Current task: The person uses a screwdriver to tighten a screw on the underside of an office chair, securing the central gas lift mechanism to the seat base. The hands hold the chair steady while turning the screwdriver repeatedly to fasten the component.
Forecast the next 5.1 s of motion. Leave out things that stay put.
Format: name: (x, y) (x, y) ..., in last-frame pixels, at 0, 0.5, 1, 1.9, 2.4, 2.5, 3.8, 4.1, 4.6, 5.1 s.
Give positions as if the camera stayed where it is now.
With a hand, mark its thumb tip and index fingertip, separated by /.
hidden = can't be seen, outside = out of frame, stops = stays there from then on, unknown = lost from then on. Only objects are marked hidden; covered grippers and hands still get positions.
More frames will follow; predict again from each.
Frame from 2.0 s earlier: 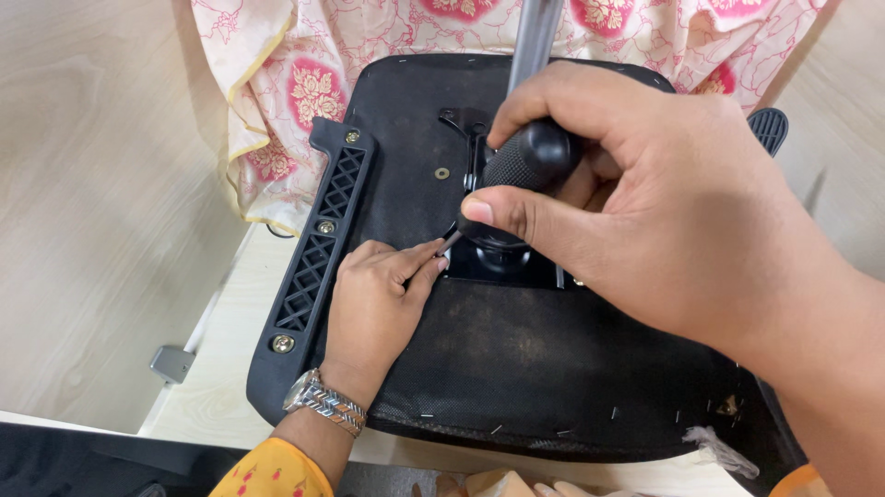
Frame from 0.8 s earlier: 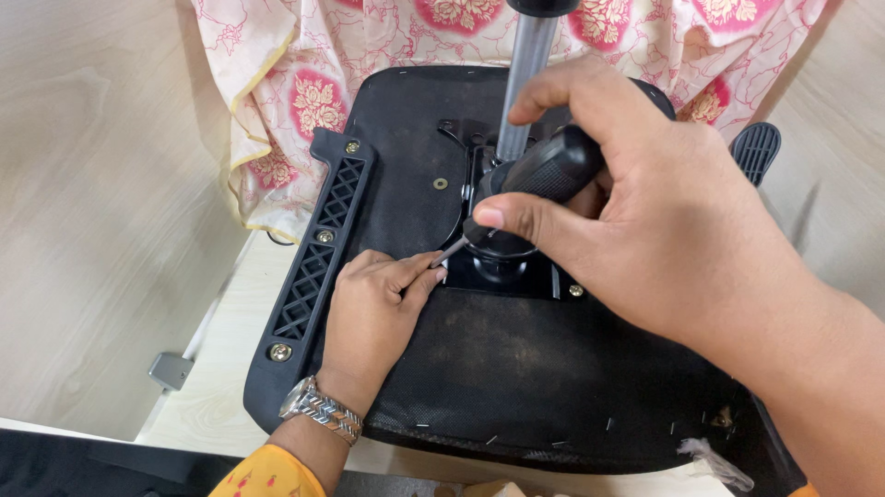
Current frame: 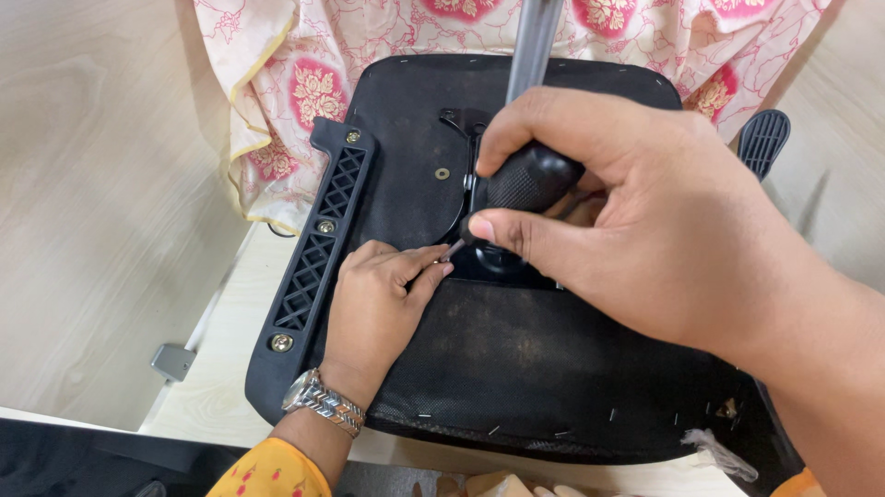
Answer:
black-handled screwdriver: (514, 186) (529, 187) (536, 174) (526, 187) (538, 187) (542, 184) (554, 183) (558, 176) (551, 173) (539, 173)
right hand: (486, 225)/(498, 166) (518, 233)/(507, 134) (514, 202)/(545, 136) (512, 227)/(511, 122) (495, 213)/(551, 166) (498, 214)/(545, 161) (531, 221)/(558, 169) (516, 189)/(568, 159) (518, 200)/(551, 153) (519, 217)/(526, 126)

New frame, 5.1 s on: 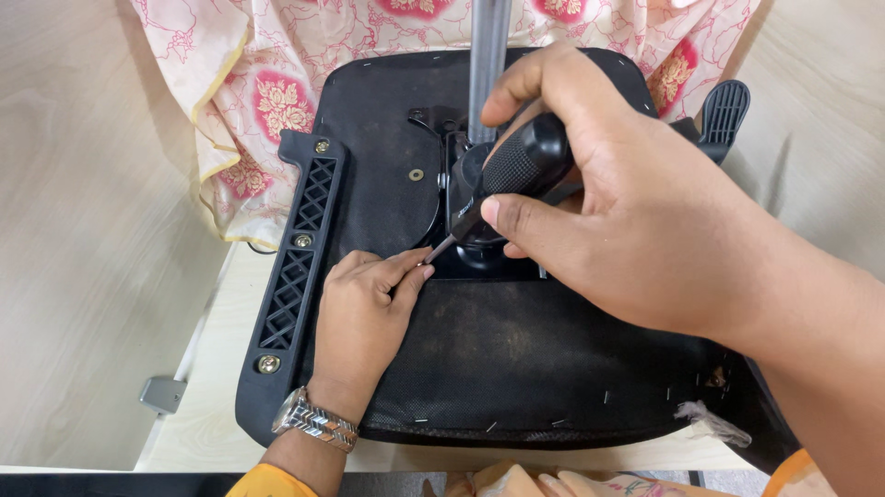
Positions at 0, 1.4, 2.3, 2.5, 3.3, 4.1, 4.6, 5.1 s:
black-handled screwdriver: (507, 171) (522, 177) (512, 181) (505, 192) (472, 211) (438, 204) (402, 196) (404, 187)
left hand: (430, 268)/(424, 250) (430, 270)/(424, 251) (422, 266)/(408, 261) (421, 264)/(409, 260) (423, 264)/(414, 251) (418, 264)/(414, 252) (423, 266)/(419, 255) (424, 266)/(420, 256)
right hand: (492, 218)/(490, 125) (483, 210)/(532, 159) (478, 219)/(511, 167) (470, 226)/(502, 172) (456, 246)/(464, 137) (413, 233)/(455, 153) (381, 230)/(391, 131) (377, 212)/(400, 130)

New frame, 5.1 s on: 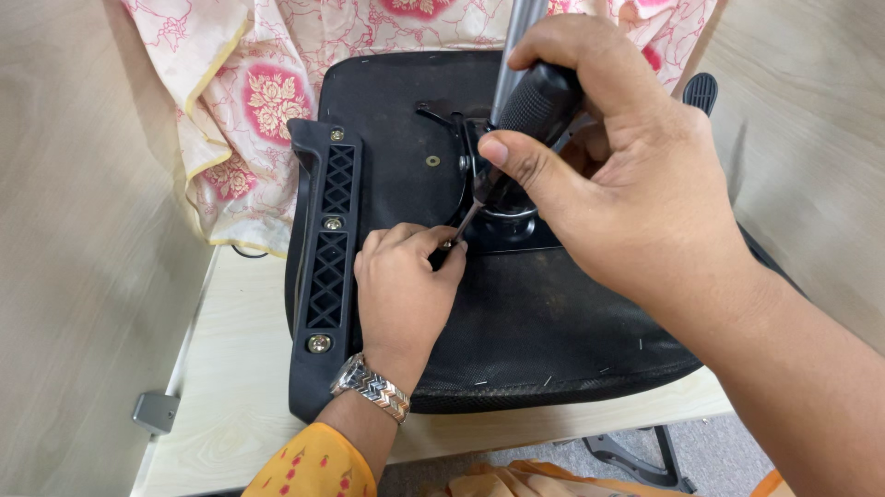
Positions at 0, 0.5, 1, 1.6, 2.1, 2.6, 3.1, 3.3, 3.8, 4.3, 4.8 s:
black-handled screwdriver: (520, 124) (530, 122) (515, 140) (522, 153) (544, 141) (536, 141) (548, 153) (540, 158) (546, 152) (517, 145) (532, 133)
left hand: (460, 244)/(453, 235) (457, 247)/(453, 231) (451, 241)/(450, 230) (455, 244)/(456, 231) (456, 245)/(457, 229) (456, 244)/(454, 227) (453, 245)/(451, 223) (448, 241)/(451, 225) (447, 240)/(450, 223) (449, 237)/(448, 225) (439, 237)/(450, 213)
right hand: (488, 152)/(523, 68) (508, 140)/(530, 42) (477, 180)/(521, 84) (499, 186)/(512, 104) (515, 148)/(527, 109) (507, 169)/(534, 108) (514, 170)/(547, 114) (523, 190)/(524, 119) (517, 182)/(552, 97) (511, 175)/(505, 97) (520, 151)/(517, 94)

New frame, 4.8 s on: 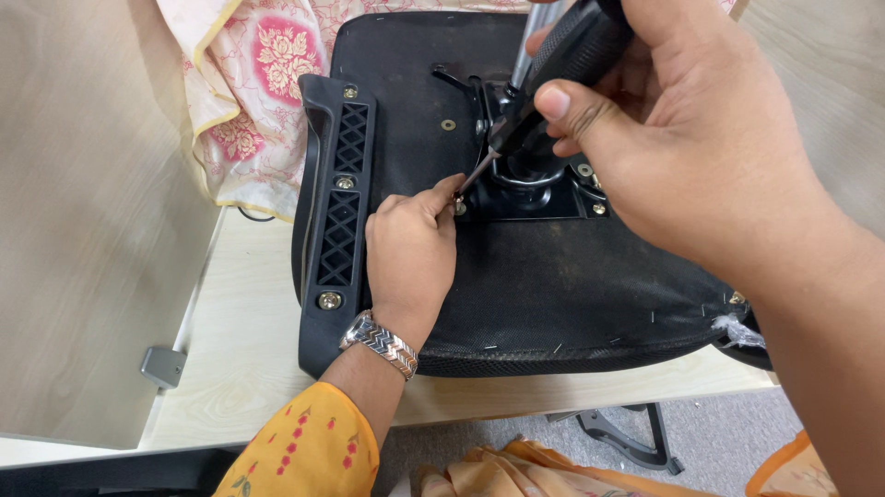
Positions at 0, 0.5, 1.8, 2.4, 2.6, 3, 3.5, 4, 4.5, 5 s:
black-handled screwdriver: (557, 72) (567, 64) (552, 76) (551, 72) (563, 63) (554, 38) (540, 37) (547, 31) (537, 14) (530, 4)
small metal screw: (458, 202) (460, 200) (456, 205) (456, 202) (454, 203) (465, 202) (459, 213) (461, 222) (452, 226) (452, 221)
left hand: (448, 201)/(461, 177) (454, 204)/(462, 184) (462, 208)/(465, 189) (462, 204)/(462, 184) (466, 203)/(462, 186) (475, 207)/(468, 195) (477, 221)/(459, 203) (475, 232)/(458, 214) (470, 232)/(445, 224) (468, 228)/(444, 217)
right hand: (543, 93)/(544, 26) (546, 84)/(571, 40) (511, 102)/(555, 5) (499, 104)/(570, 34) (508, 77)/(580, 8) (502, 62)/outside (521, 69)/outside (539, 69)/outside (547, 37)/outside (512, 52)/outside

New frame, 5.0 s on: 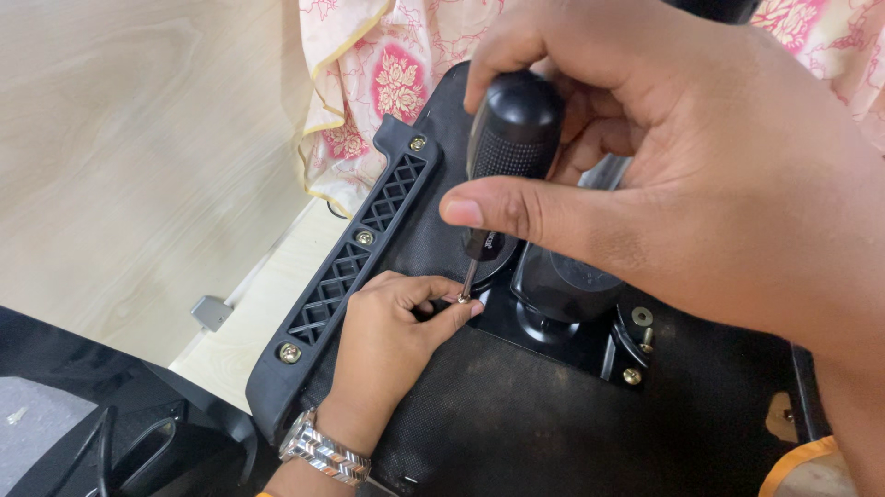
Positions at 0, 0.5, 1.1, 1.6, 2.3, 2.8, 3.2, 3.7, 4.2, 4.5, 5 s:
black-handled screwdriver: (506, 163) (517, 161) (504, 139) (488, 131) (515, 124) (527, 153) (546, 161) (564, 143) (538, 143) (558, 132) (561, 120)
right hand: (467, 215)/(485, 107) (475, 201)/(454, 96) (481, 173)/(464, 67) (466, 178)/(462, 41) (473, 163)/(490, 75) (527, 196)/(492, 91) (520, 204)/(548, 133) (548, 182)/(520, 84) (535, 190)/(527, 77) (529, 161)/(548, 66) (529, 159)/(529, 87)

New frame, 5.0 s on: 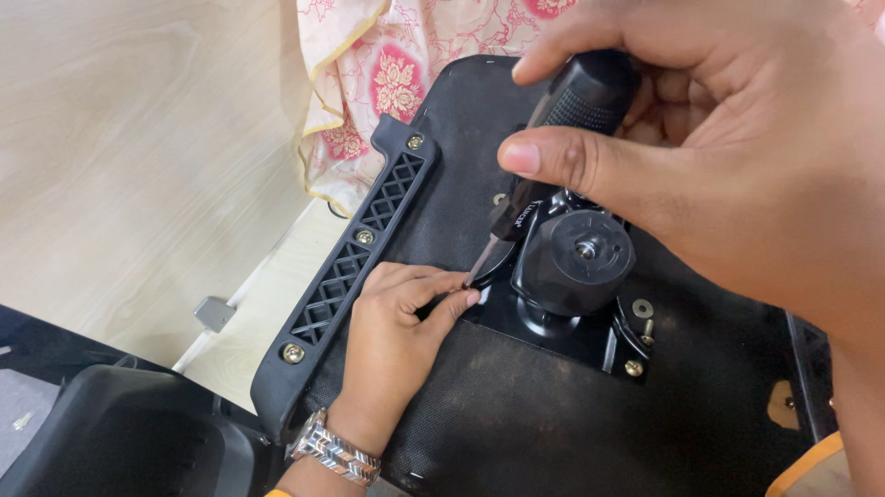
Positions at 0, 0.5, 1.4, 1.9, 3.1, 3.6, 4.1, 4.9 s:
black-handled screwdriver: (561, 121) (554, 133) (517, 181) (508, 192) (468, 227) (464, 252) (447, 242) (449, 242)
left hand: (471, 299)/(464, 280) (481, 310)/(465, 289) (463, 299)/(455, 282) (453, 294)/(454, 278) (453, 288)/(466, 276) (461, 289)/(468, 271) (464, 291)/(473, 280) (470, 297)/(473, 281)
right hand: (528, 159)/(532, 88) (521, 167)/(537, 46) (496, 216)/(518, 77) (496, 219)/(510, 98) (451, 235)/(472, 156) (441, 264)/(478, 185) (421, 254)/(458, 168) (412, 244)/(455, 151)

